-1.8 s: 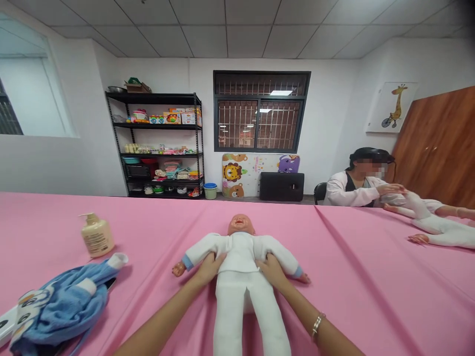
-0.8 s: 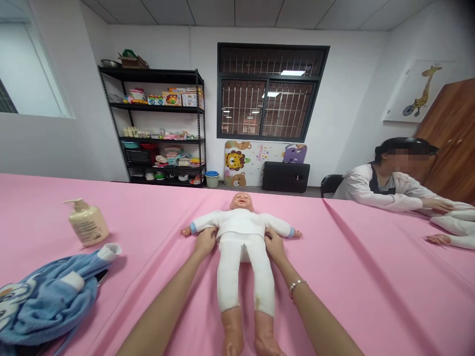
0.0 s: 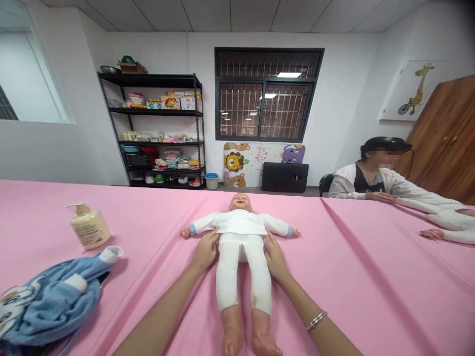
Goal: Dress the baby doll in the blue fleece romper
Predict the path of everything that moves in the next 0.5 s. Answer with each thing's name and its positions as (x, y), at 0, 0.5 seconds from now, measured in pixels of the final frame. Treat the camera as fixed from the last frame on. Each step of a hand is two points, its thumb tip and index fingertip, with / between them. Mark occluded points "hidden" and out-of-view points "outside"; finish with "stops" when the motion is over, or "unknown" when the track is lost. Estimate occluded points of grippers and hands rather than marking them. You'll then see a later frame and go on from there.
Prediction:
left hand: (213, 242)/(222, 235) (214, 243)/(219, 245)

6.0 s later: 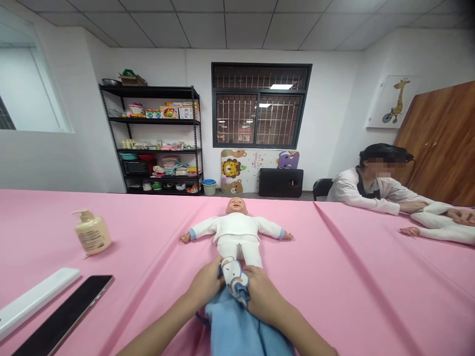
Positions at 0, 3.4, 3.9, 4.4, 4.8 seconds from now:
blue fleece romper: (237, 314) (241, 302) (245, 298) (243, 289) (241, 288)
left hand: (228, 276)/(228, 269) (223, 273)/(222, 257) (238, 253)/(238, 244) (229, 254)/(230, 258) (224, 257)/(228, 245)
right hand: (246, 296)/(237, 287) (248, 272)/(246, 268) (247, 271)/(242, 262) (256, 268)/(250, 267) (252, 268)/(252, 273)

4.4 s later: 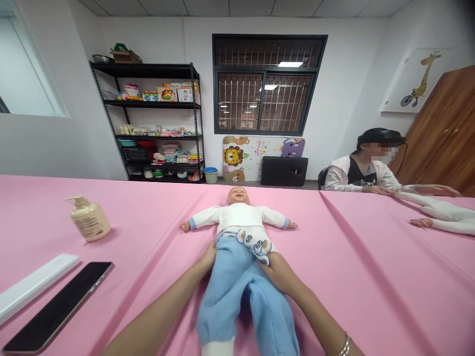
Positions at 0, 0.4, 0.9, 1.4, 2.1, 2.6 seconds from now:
blue fleece romper: (243, 279) (241, 279) (242, 285) (245, 283) (235, 259) (235, 262)
left hand: (230, 244)/(231, 248) (224, 247)/(228, 234) (228, 269)/(233, 240) (235, 242)/(238, 230) (231, 229)/(232, 225) (232, 228)/(232, 224)
right hand: (258, 259)/(252, 258) (254, 259)/(253, 263) (251, 259)/(248, 259) (242, 268)/(243, 247) (245, 243)/(241, 237) (237, 254)/(234, 231)

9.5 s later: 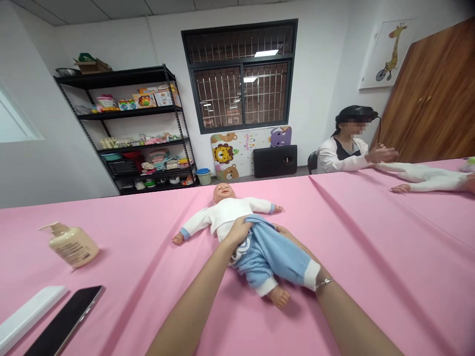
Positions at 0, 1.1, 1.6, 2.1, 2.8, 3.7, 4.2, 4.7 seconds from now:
baby doll in white top: (236, 220) (236, 222) (236, 223) (234, 223) (229, 226) (228, 232) stops
blue fleece romper: (269, 252) (260, 251) (267, 258) (255, 259) (234, 256) (232, 260) (232, 264) (232, 265)
left hand: (255, 223)/(262, 221) (253, 228)/(255, 224) (267, 239)/(263, 223) (223, 244)/(222, 232) (215, 237)/(211, 229) (211, 233)/(212, 228) stops
right hand: (266, 234)/(262, 228) (260, 221)/(257, 222) (268, 219)/(265, 217) (246, 234)/(246, 231) (250, 237)/(245, 229) (251, 233)/(245, 228) (250, 236)/(249, 238) (249, 234)/(246, 236)

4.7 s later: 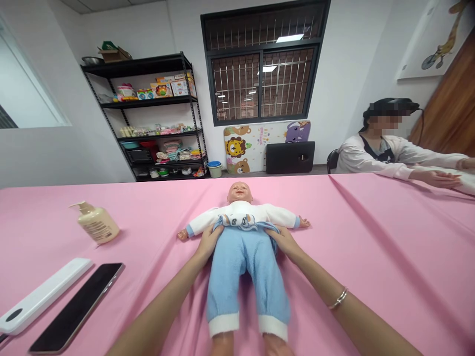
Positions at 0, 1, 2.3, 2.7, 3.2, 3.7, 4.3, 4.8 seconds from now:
baby doll in white top: (241, 226) (245, 220) (248, 235) (248, 235) (250, 237) (251, 239) (248, 239) (246, 240)
blue fleece romper: (244, 257) (248, 254) (254, 262) (259, 263) (256, 269) (254, 276) (253, 272) (251, 273)
left hand: (224, 225)/(226, 221) (224, 230)/(225, 232) (223, 227)/(223, 222) (233, 237)/(227, 222) unknown
right hand: (263, 229)/(259, 230) (271, 223)/(261, 224) (282, 217)/(279, 212) (284, 218)/(284, 215) (196, 242)/(190, 234) (208, 203)/(210, 189) (227, 213)/(233, 216) (219, 199)/(216, 206)

